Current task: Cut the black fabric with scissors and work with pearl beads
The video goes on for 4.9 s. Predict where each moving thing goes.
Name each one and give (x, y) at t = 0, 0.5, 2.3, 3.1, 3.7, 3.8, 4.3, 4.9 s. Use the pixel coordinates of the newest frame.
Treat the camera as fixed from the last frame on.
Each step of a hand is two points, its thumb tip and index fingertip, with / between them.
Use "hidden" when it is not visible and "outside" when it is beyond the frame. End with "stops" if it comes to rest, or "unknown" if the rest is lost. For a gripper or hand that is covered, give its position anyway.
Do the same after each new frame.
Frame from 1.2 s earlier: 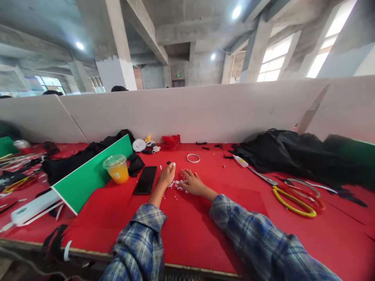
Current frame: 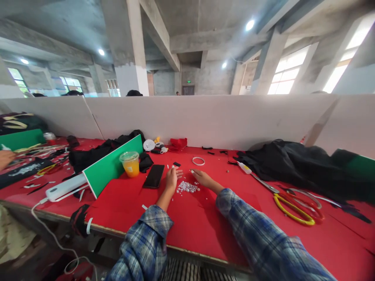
pile of white pearl beads: (187, 187) (185, 187) hidden (204, 196) stops
left hand: (173, 166)/(179, 166) (171, 164)/(177, 164) (181, 161)/(176, 152) (171, 162)/(177, 155) (181, 166)/(175, 158) (179, 168)/(171, 160) (206, 185)/(211, 176) (223, 182)/(223, 177)
right hand: (191, 171)/(187, 170) (184, 181)/(180, 180) unknown

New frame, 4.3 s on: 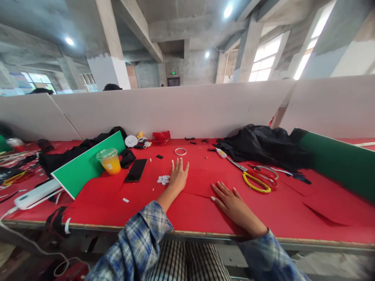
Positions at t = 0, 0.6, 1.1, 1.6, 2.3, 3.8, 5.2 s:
pile of white pearl beads: (163, 180) (163, 180) (163, 180) (163, 180) (158, 174) (149, 172) (164, 169)
left hand: (185, 172)/(190, 164) (200, 168)/(201, 164) (182, 173)/(177, 170) (166, 187)/(156, 170) (156, 162)/(158, 164) (142, 151)/(153, 152) (140, 157)/(143, 157)
right hand: (215, 198)/(211, 186) (259, 208)/(238, 191) (262, 204)/(252, 191) (271, 206)/(264, 200) (243, 229)/(232, 220) (164, 172)/(161, 167) (146, 176)/(149, 169)

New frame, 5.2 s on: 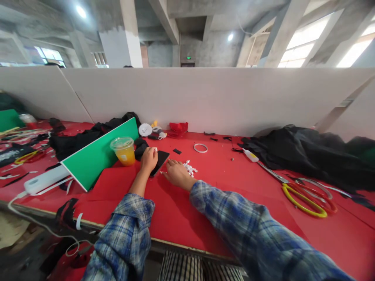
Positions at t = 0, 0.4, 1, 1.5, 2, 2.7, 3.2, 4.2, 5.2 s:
left hand: (156, 149)/(158, 149) (155, 150)/(157, 147) (163, 151)/(166, 150) (164, 151)/(167, 152) (167, 153)/(170, 155) (175, 189)/(180, 165) (190, 181)/(187, 156) (188, 163)/(192, 162) (181, 154)/(181, 162)
right hand: (163, 172)/(165, 164) (173, 167)/(171, 167) (183, 161)/(186, 164) (193, 160)/(189, 159) (186, 153)/(191, 166) (193, 162)/(187, 161) (192, 174)/(192, 153) (196, 165)/(193, 166) (189, 192)/(190, 161)

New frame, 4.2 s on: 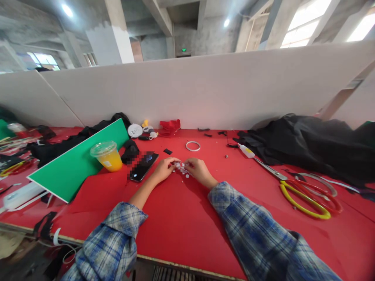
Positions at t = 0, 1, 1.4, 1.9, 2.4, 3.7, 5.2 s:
pile of white pearl beads: (182, 169) (176, 170) (172, 168) (178, 168) stops
black fabric piece: (302, 147) (302, 147) (302, 147) (302, 147) (302, 147) hidden (299, 127)
left hand: (177, 165)/(181, 163) (169, 155)/(170, 164) (169, 159)/(170, 156) (171, 161)/(169, 159) (169, 156)/(169, 159) (164, 157)/(162, 154) (248, 135)/(245, 128)
right hand: (185, 166)/(183, 167) (177, 196)/(179, 162) (175, 167)/(170, 164) (182, 161)/(179, 163) (182, 164)/(182, 164) (175, 145)/(179, 155) (281, 129)/(276, 132)

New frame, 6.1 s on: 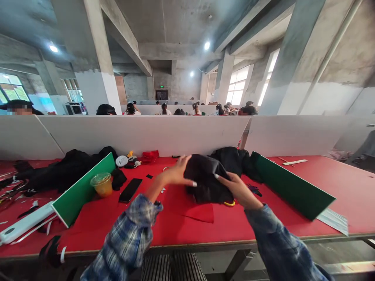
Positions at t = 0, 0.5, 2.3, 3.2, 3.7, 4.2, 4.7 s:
black fabric piece: (206, 179) (188, 203) (201, 189) (206, 185) (214, 182) (224, 183) (211, 170)
right hand: (212, 178)/(210, 180) (194, 212)/(176, 212) unknown

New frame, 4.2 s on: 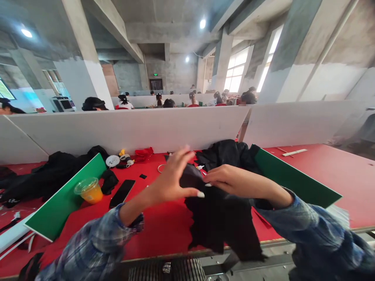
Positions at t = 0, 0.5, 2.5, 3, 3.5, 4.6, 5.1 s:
black fabric piece: (218, 215) (197, 206) hidden hidden (255, 180) (230, 199) (184, 98)
left hand: (199, 191)/(195, 161) (167, 183)/(162, 183) (162, 213)/(172, 196) (151, 182)/(153, 181) (141, 192)/(137, 180) unknown
right hand: (210, 182)/(204, 192) (226, 184)/(240, 191) unknown

